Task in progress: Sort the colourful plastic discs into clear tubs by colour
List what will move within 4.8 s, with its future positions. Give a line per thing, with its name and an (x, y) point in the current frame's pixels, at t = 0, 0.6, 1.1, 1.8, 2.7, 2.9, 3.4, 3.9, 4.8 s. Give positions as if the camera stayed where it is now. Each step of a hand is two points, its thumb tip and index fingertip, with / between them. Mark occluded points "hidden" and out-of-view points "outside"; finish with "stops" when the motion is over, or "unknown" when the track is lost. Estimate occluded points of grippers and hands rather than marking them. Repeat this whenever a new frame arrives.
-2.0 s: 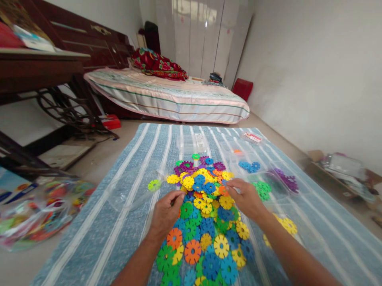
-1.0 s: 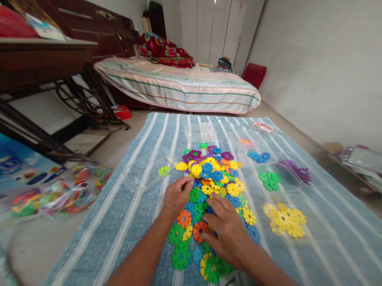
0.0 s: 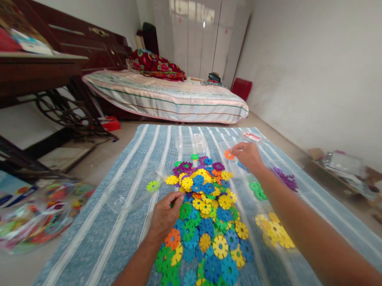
orange plastic disc: (229, 154) (237, 155) hidden hidden hidden hidden hidden hidden hidden
orange plastic disc: (173, 238) (173, 238) (169, 240) (206, 230) (226, 209) (233, 162) hidden hidden hidden
orange plastic disc: hidden hidden hidden (183, 217) (183, 217) (183, 217) (183, 217) (187, 223) (261, 209)
left hand: (183, 197)/(185, 197) (183, 197)/(185, 197) (182, 196)/(184, 196) (185, 195)/(185, 194) (192, 207)/(191, 194) (192, 207)/(192, 195) (189, 199)/(186, 192) (188, 197)/(187, 192) (181, 193)/(179, 189)
right hand: (231, 152)/(232, 155) (199, 224)/(196, 226) (170, 242)/(171, 231) (211, 227)/(212, 234) (229, 202)/(230, 209) (237, 160)/(237, 163) (191, 225)/(189, 221) (193, 225)/(189, 226) (263, 206)/(256, 208)

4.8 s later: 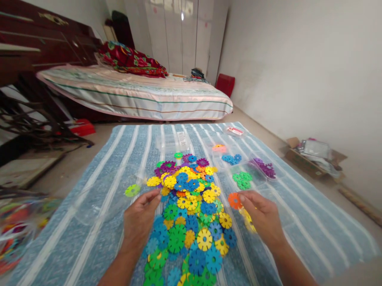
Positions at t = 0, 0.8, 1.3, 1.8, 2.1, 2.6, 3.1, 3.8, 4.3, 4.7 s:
green plastic disc: (177, 236) (177, 236) (173, 248) (202, 215) (237, 180) hidden hidden hidden hidden hidden
green plastic disc: hidden hidden hidden (175, 234) (175, 234) (174, 236) (200, 220) hidden hidden hidden
left hand: (161, 196)/(160, 192) (162, 199)/(162, 196) (163, 200)/(163, 196) (162, 200)/(164, 198) stops
right hand: (241, 197)/(236, 200) (212, 158)/(210, 162) (172, 258)/(173, 236) (206, 214)/(204, 214) (229, 195)/(228, 190) (174, 247)/(175, 232) (200, 229)/(195, 230) (211, 221)/(207, 220) (170, 253)/(171, 241) (172, 249)/(172, 246)

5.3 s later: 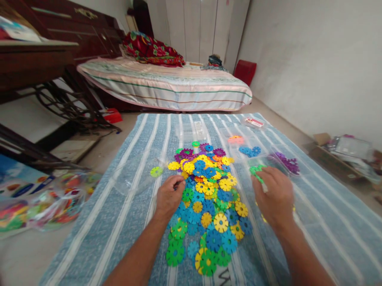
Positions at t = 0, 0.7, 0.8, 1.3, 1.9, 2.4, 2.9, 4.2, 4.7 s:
green plastic disc: (178, 229) (177, 229) (178, 228) (218, 198) hidden hidden hidden hidden hidden
green plastic disc: (175, 253) (175, 253) (175, 253) (175, 253) (175, 253) (172, 242) (259, 166) hidden hidden
right hand: (252, 180)/(251, 178) (176, 238)/(179, 227) (179, 237)/(179, 230) (221, 206)/(215, 207) (187, 243)/(190, 233) (168, 257)/(172, 243) (251, 178)/(247, 177) (223, 235)/(220, 226) (231, 233)/(229, 220)

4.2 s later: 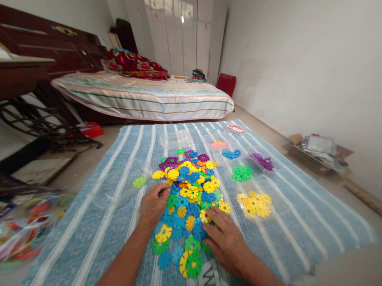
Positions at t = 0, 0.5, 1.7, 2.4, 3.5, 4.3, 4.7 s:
right hand: (207, 238)/(204, 228) (216, 235)/(213, 222) (213, 200)/(208, 201) (213, 184)/(210, 184) (214, 187)/(214, 196) (203, 212)/(204, 209) (209, 204)/(205, 208)

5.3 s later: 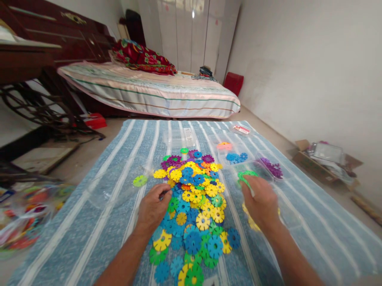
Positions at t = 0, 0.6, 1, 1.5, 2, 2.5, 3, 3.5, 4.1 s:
right hand: (241, 186)/(238, 182) (219, 205)/(213, 199) (223, 199)/(217, 200) (261, 182)/(258, 182) (260, 177)/(258, 175) (259, 179)/(262, 178) (257, 181)/(259, 178) (256, 195)/(253, 184) (253, 196)/(248, 188)

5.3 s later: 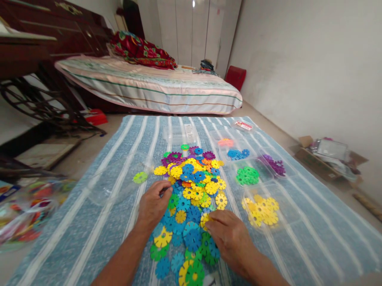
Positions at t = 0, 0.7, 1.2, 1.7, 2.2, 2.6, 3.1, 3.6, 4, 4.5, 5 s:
yellow plastic disc: (206, 221) (207, 222) (206, 216) (253, 223) hidden hidden hidden hidden hidden hidden hidden
yellow plastic disc: (221, 215) (221, 215) (221, 215) (221, 215) (225, 212) (229, 210) (234, 207) (254, 219) (254, 219) (254, 219) hidden
blue plastic disc: (216, 245) (216, 245) (216, 245) (216, 245) (216, 245) (216, 245) (216, 245) (216, 245) (213, 248) (222, 233) hidden
right hand: (213, 226)/(205, 230) (211, 226)/(210, 217) (215, 225)/(207, 223) (246, 213)/(244, 209) (221, 216)/(217, 218) (224, 216)/(217, 216) (244, 205)/(236, 199) (222, 246)/(218, 233) (215, 253)/(210, 238) (220, 231)/(219, 239) (218, 192)/(215, 187)

